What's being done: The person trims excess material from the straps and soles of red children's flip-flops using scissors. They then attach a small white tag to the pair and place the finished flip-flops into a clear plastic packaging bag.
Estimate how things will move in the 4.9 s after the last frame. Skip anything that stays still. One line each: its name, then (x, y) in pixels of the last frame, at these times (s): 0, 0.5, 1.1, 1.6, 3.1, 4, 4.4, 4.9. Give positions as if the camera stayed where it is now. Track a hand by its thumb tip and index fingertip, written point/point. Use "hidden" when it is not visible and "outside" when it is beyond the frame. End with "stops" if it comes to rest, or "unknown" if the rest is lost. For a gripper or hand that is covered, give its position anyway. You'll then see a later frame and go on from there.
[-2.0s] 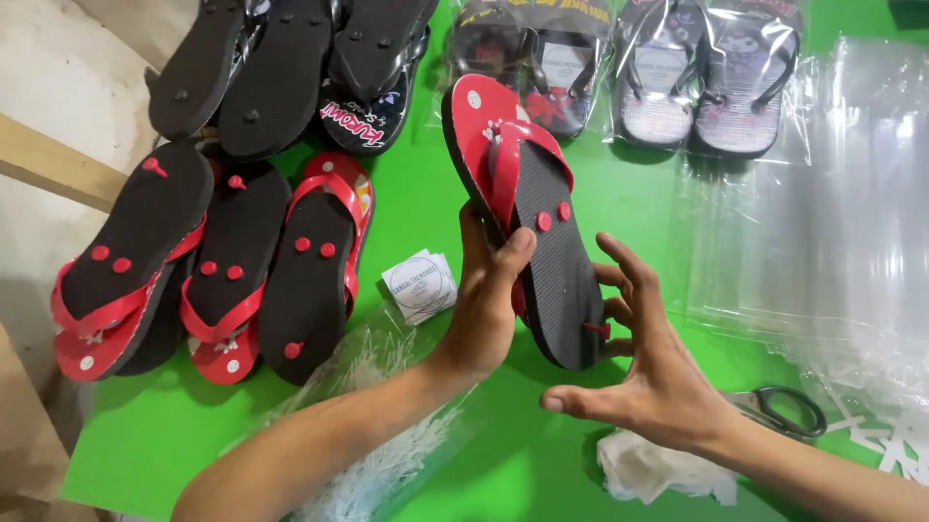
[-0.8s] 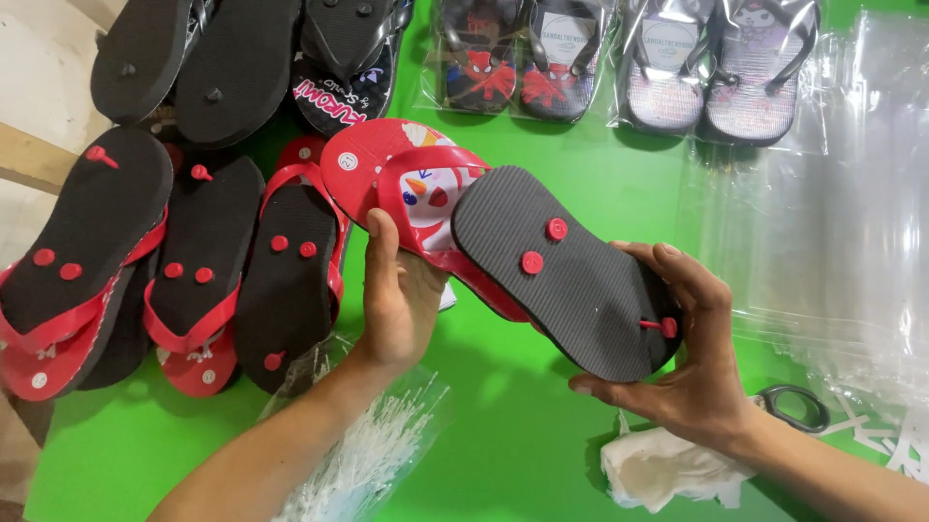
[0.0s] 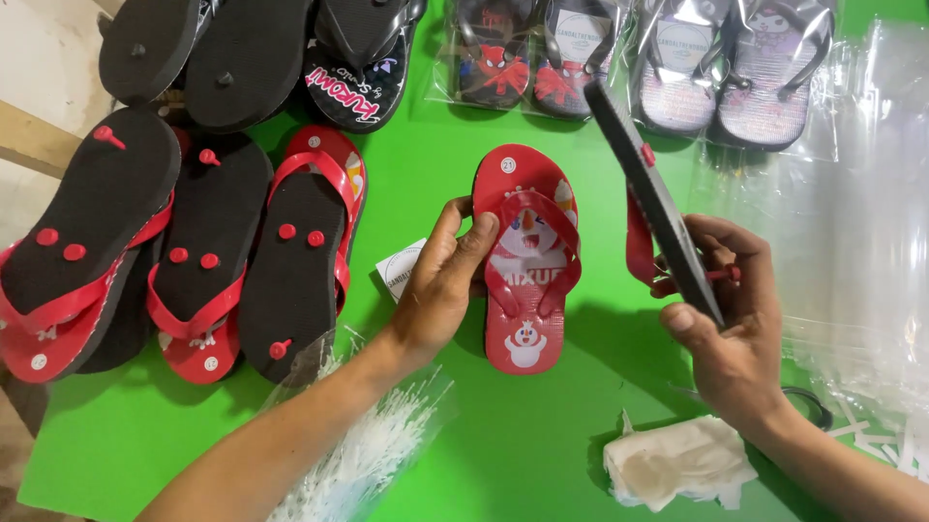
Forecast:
red Mixue flip-flop: (525, 258) (590, 323) stops
red Mixue flip-flop: (656, 210) (709, 180) (622, 254) (628, 258) (541, 214) (514, 204) (513, 206) (554, 209)
black-handled scissors: (801, 407) (801, 407) (801, 407) (801, 407) (801, 407) (765, 410) (749, 404) (571, 339)
left hand: (488, 220)/(507, 206) (548, 295)/(536, 212) (528, 268)/(508, 186) (522, 264)/(518, 224) (528, 271)/(538, 249) (490, 233)/(507, 201) (491, 258)/(505, 211) (519, 304)/(509, 231)
right hand: (670, 310)/(696, 230) (834, 229)/(740, 193) (762, 251)/(672, 230) (735, 292)/(681, 268) (824, 433)/(803, 390) (842, 449)/(807, 383) (814, 447)/(769, 371) (685, 399)/(674, 331)

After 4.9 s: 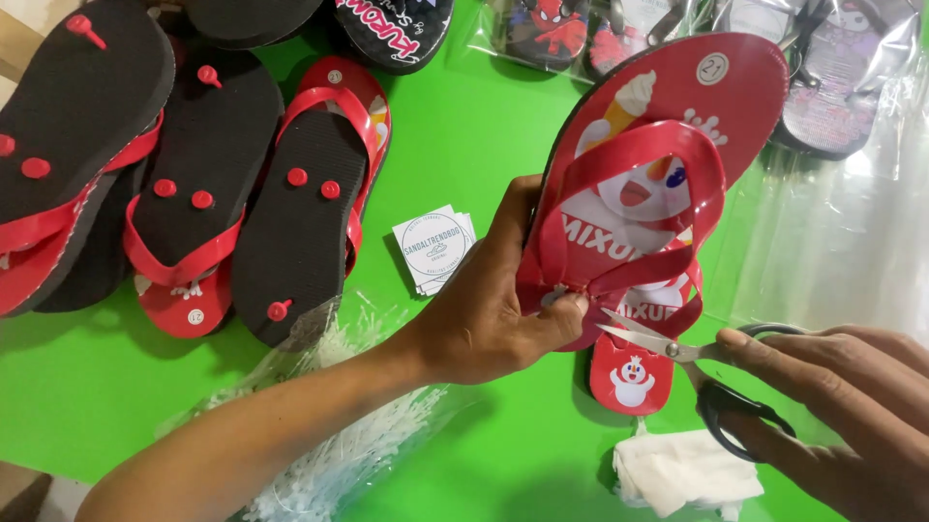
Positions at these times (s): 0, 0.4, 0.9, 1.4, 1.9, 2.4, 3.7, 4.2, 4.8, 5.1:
red Mixue flip-flop: (639, 196) (651, 207) (664, 225) (659, 214) (650, 197) (639, 194) (588, 188) (581, 187) (606, 197) (603, 208)
black-handled scissors: (694, 360) (700, 355) (708, 350) (709, 359) (715, 362) (719, 361) (711, 350) (707, 343) (710, 352) (716, 357)
left hand: (579, 299)/(578, 214) (594, 300)/(589, 214) (592, 318)/(603, 240) (592, 317)/(586, 231) (592, 316)/(572, 226) (591, 315)/(570, 224) (599, 304)/(559, 235) (596, 307)/(559, 234) (596, 318)/(562, 208) (594, 321)/(572, 209)
right hand: (724, 415)/(727, 343) (722, 431)/(725, 340) (737, 419)/(711, 327) (730, 425)/(707, 346) (716, 421)/(703, 350) (723, 417)/(707, 345) (711, 407)/(704, 332) (706, 398)/(697, 331) (715, 408)/(720, 323) (742, 414)/(723, 336)

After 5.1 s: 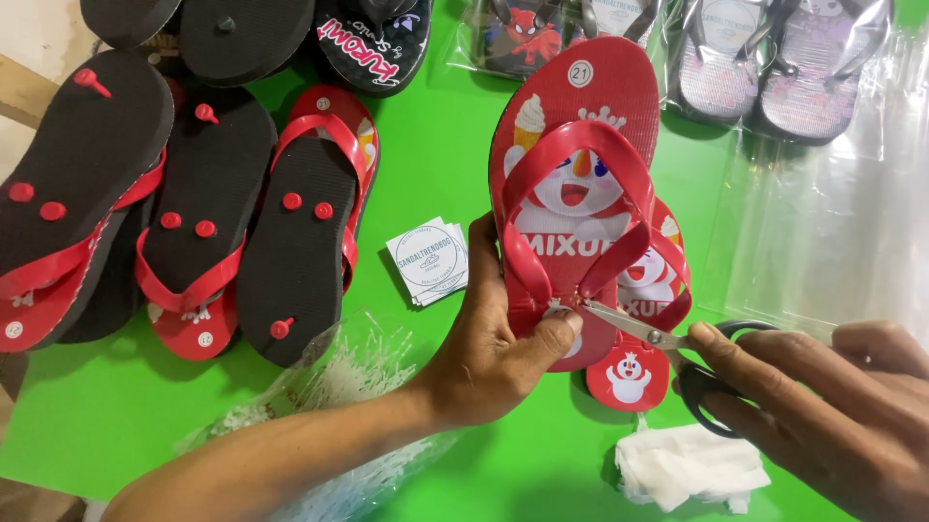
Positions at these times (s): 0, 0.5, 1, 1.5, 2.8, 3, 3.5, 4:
red Mixue flip-flop: (572, 210) (576, 211) (563, 209) (568, 209) (579, 222) (576, 221) (583, 214) (610, 201)
black-handled scissors: (676, 347) (675, 352) (674, 354) (677, 357) (674, 365) (672, 366) (679, 365) (696, 371)
left hand: (572, 319)/(544, 214) (572, 319)/(544, 213) (580, 322)/(549, 241) (583, 327)/(552, 256) (585, 333)/(561, 248) (584, 329)/(561, 246) (589, 329)/(564, 257) (586, 323)/(563, 237)
right hand: (727, 402)/(703, 326) (709, 406)/(692, 339) (693, 403)/(687, 342) (699, 407)/(690, 345) (697, 419)/(686, 354) (694, 418)/(685, 357) (699, 418)/(698, 353) (700, 424)/(720, 365)

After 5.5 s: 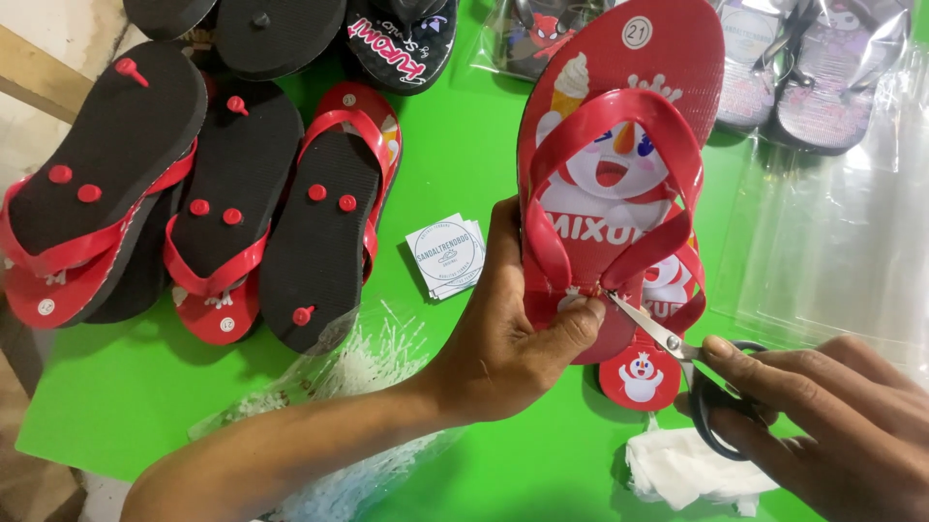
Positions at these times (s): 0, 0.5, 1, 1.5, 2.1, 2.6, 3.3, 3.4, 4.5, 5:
red Mixue flip-flop: (613, 186) (625, 207) (623, 211) (616, 190) (689, 209) (677, 225) (698, 235) (693, 235) (624, 169) (660, 180)
black-handled scissors: (688, 355) (689, 348) (687, 346) (703, 430) (617, 450) stops
left hand: (596, 302)/(577, 216) (586, 327)/(585, 209) (584, 317)/(588, 212) (590, 304)/(566, 215) (612, 315)/(608, 222) (599, 317)/(606, 229) (613, 333)/(625, 235) (608, 333)/(620, 242) (586, 277)/(576, 229) (607, 301)/(592, 257)
right hand: (709, 405)/(714, 347) (729, 416)/(717, 332) (731, 412)/(711, 332) (728, 477)/(713, 406) (654, 480)/(648, 428) (694, 297)/(720, 324) (703, 284)/(731, 315) (693, 285)/(723, 317) (650, 276)/(635, 266) (624, 287)/(611, 260)

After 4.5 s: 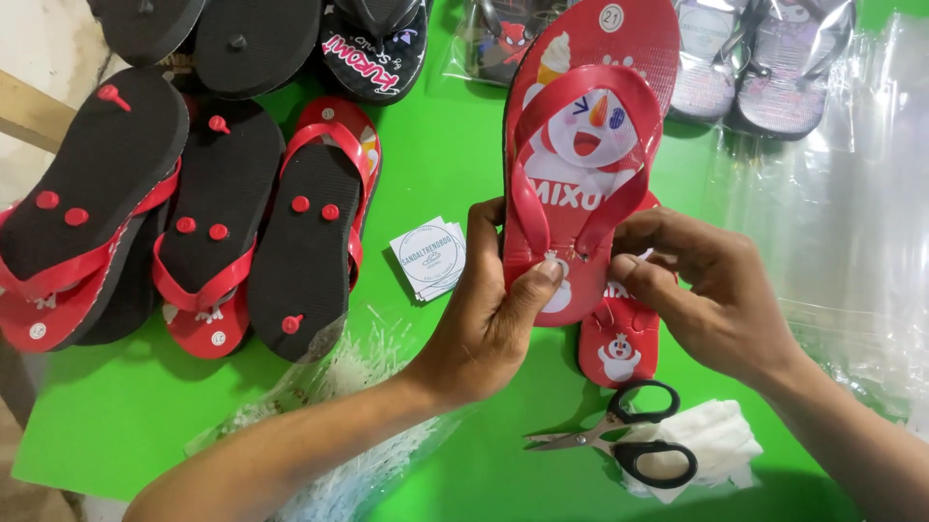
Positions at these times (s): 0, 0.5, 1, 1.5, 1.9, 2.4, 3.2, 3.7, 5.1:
red Mixue flip-flop: (621, 319) (621, 319) (621, 319) (621, 319) (621, 319) (621, 319) (621, 319) (621, 319) (747, 236)
red Mixue flip-flop: (584, 162) (617, 170) (600, 165) (621, 172) (607, 167) (612, 182) (767, 210) hidden (688, 159)
left hand: (552, 265)/(542, 221) (572, 286)/(558, 247) (581, 282)/(559, 243) (577, 284)/(576, 258) (571, 277)/(566, 252) (578, 280)/(567, 241) (563, 265)/(543, 199) (651, 248)/(616, 168) (801, 301)/(759, 235)
right hand: (618, 262)/(605, 254) (593, 274)/(581, 251) (604, 277)/(592, 247) (626, 275)/(610, 259) (650, 247)/(634, 279) (648, 273)/(619, 255) (872, 166)/(831, 174) unknown

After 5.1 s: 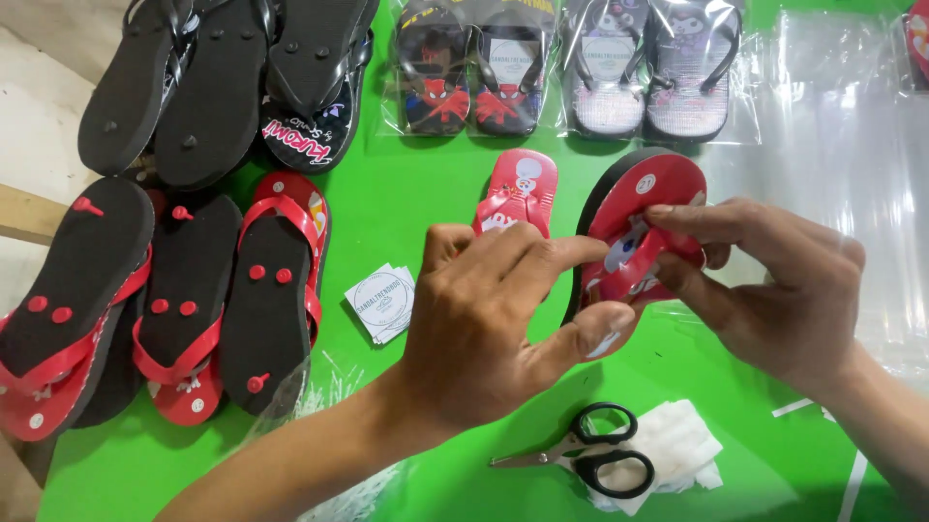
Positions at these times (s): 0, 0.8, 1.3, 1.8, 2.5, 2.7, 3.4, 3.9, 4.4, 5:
red Mixue flip-flop: (636, 246) (647, 260) (648, 248) (639, 232) (627, 235) (602, 246) (563, 269) (560, 269) (560, 276) (445, 311)
red Mixue flip-flop: (517, 200) (517, 200) (537, 226) (563, 229) (548, 222) stops
left hand: (624, 311)/(597, 254) (487, 474)/(519, 418) (531, 321)/(538, 236) (553, 324)/(574, 251) (520, 290)/(552, 234) (574, 348)/(560, 267) (468, 269)/(479, 237) (489, 283)/(478, 251) (479, 295)/(442, 254) (449, 329)/(426, 278)
right hand: (652, 270)/(664, 223) (694, 250)/(703, 204) (705, 222)/(713, 170) (697, 209)/(703, 156) (662, 208)/(677, 165) (636, 238)/(652, 188) (650, 292)/(666, 254) (646, 293)/(645, 245) (664, 296)/(663, 260) (611, 352)/(596, 302)

